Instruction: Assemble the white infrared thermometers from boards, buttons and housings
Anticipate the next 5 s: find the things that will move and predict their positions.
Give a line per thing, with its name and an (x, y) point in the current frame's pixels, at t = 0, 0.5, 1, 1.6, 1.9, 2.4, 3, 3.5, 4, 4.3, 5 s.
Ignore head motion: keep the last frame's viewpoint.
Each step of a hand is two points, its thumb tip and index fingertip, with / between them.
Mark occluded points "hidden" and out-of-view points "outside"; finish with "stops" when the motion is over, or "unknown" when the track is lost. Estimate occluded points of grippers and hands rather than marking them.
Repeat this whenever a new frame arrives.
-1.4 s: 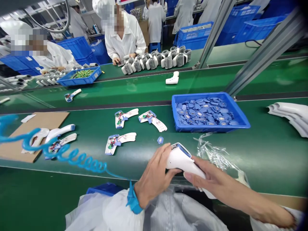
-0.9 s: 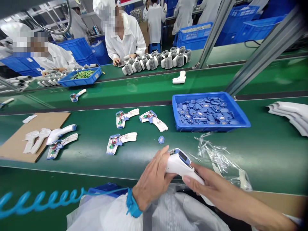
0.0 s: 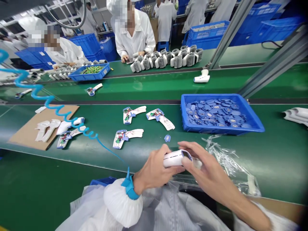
white thermometer body with circuit board: (180, 156) (165, 154) (160, 150) (168, 146) (168, 148) (171, 148) (173, 136) (173, 153) (161, 160) (158, 156) (145, 78)
white housing cover: (175, 161) (165, 158) (162, 155) (168, 146) (168, 148) (171, 149) (173, 137) (174, 155) (162, 162) (159, 158) (145, 78)
small blue oval cap: hidden hidden hidden hidden (191, 109) (176, 128) (181, 132) (158, 147) (143, 147) (146, 142) hidden
white thermometer body with circuit board: (94, 89) (94, 89) (94, 89) (94, 89) (94, 89) (94, 89) (94, 89) (94, 89) (94, 89) (94, 89) (130, 80)
left hand: (184, 168)/(173, 159) (179, 160)/(174, 153) (160, 158)/(161, 150) (174, 142)/(171, 141) (174, 142)/(172, 143) (177, 134)/(178, 138) (176, 139)/(177, 131) (163, 137)/(160, 149) (148, 140)/(149, 154) (151, 135)/(150, 149) unknown
right hand: (181, 157)/(178, 153) (171, 131)/(174, 148) (192, 111)/(192, 115) (193, 112)/(188, 110) (193, 111)/(188, 113) (180, 130)/(177, 129) (186, 136)/(179, 121) (175, 154)/(172, 152) (163, 161)/(162, 170) (159, 162)/(157, 161) unknown

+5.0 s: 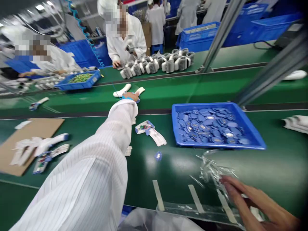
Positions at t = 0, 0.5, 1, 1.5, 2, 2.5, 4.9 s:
clear plastic bag: (214, 170) (217, 162) (223, 174) (219, 165) (212, 154) (272, 175) hidden
white thermometer body with circuit board: (108, 101) (126, 93) hidden hidden hidden (133, 226) (169, 188)

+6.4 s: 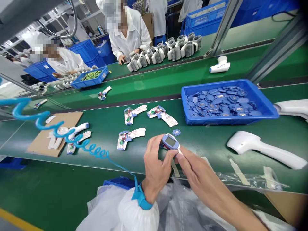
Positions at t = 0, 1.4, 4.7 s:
white thermometer body with circuit board: (172, 144) (170, 144) (188, 155)
white housing cover: (262, 147) (262, 147) (221, 160)
left hand: (171, 147)/(168, 137) (166, 145)/(164, 137) (199, 145)/(198, 156)
right hand: (178, 153)/(171, 154) (176, 155)/(171, 148) (238, 170)/(236, 157)

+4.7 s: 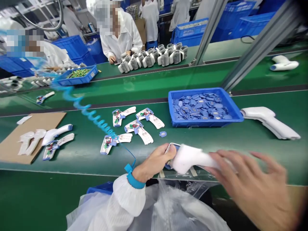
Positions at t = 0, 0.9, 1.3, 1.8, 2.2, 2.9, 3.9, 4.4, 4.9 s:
white thermometer body with circuit board: (172, 156) (171, 155) (178, 157) (178, 163) (178, 170) (170, 169) (169, 151) (171, 141) (169, 143)
white housing cover: (197, 159) (170, 158) (181, 165) (179, 172) (178, 179) (165, 172) (170, 153) (173, 144) (169, 144)
small blue oval cap: hidden hidden hidden hidden hidden hidden hidden (186, 101) (177, 123)
left hand: (181, 146)/(181, 156) (184, 163)/(181, 158) (177, 166)/(172, 152) (171, 169)/(173, 147) (172, 175)/(173, 153) (171, 170)/(169, 155) (182, 161)/(172, 156) (172, 150)/(171, 146) (176, 131)/(176, 135)
right hand: (213, 168)/(212, 156) (165, 135)/(177, 152) (183, 146)/(179, 161) (178, 159)/(167, 157) (176, 174)/(168, 171) (173, 179)/(167, 161) (178, 123)/(182, 140) (189, 103)/(185, 105) (182, 127)/(177, 125)

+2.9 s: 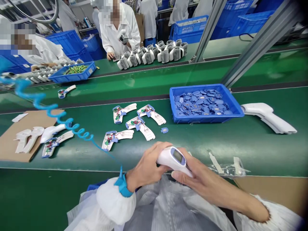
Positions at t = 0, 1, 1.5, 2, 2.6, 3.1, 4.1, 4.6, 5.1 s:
white thermometer body with circuit board: (179, 160) (176, 143) (176, 134) (179, 134) (190, 139) (201, 140) (201, 146) (135, 64) (135, 64)
white housing cover: (173, 163) (176, 145) (178, 137) (178, 134) (189, 139) (201, 141) (201, 148) (135, 64) (135, 64)
small blue oval cap: hidden hidden (188, 97) (180, 118) (186, 124) (171, 146) hidden hidden hidden
white thermometer body with circuit board: (66, 91) (66, 91) (66, 91) (66, 91) (66, 91) (66, 91) (66, 91) (114, 79) (155, 89)
left hand: (174, 165)/(172, 150) (185, 155)/(174, 151) (174, 145)/(173, 141) (180, 126)/(179, 130) (183, 132)/(181, 136) (183, 141)/(180, 143) (181, 130)/(174, 142) (121, 80)/(115, 80) (145, 110)/(139, 107)
right hand: (178, 172)/(170, 155) (181, 117)/(185, 134) (190, 98)/(186, 101) (186, 121)/(180, 120) (192, 125)/(184, 125) (196, 143)/(191, 140) (191, 153)/(187, 152) unknown

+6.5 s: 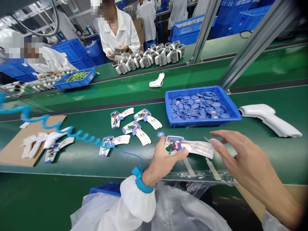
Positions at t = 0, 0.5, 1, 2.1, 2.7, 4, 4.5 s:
white thermometer body with circuit board: (187, 146) (184, 156) (177, 148) (188, 170) (146, 173) (138, 152) (124, 148)
white housing cover: (269, 115) (236, 131) (208, 144) (188, 175) (166, 162) (145, 154) (148, 148)
left hand: (186, 148)/(179, 142) (191, 152)/(181, 149) (177, 139)/(179, 148) (178, 168)/(177, 144) (181, 160)/(178, 151) (156, 142)/(155, 150) (161, 141)/(161, 142)

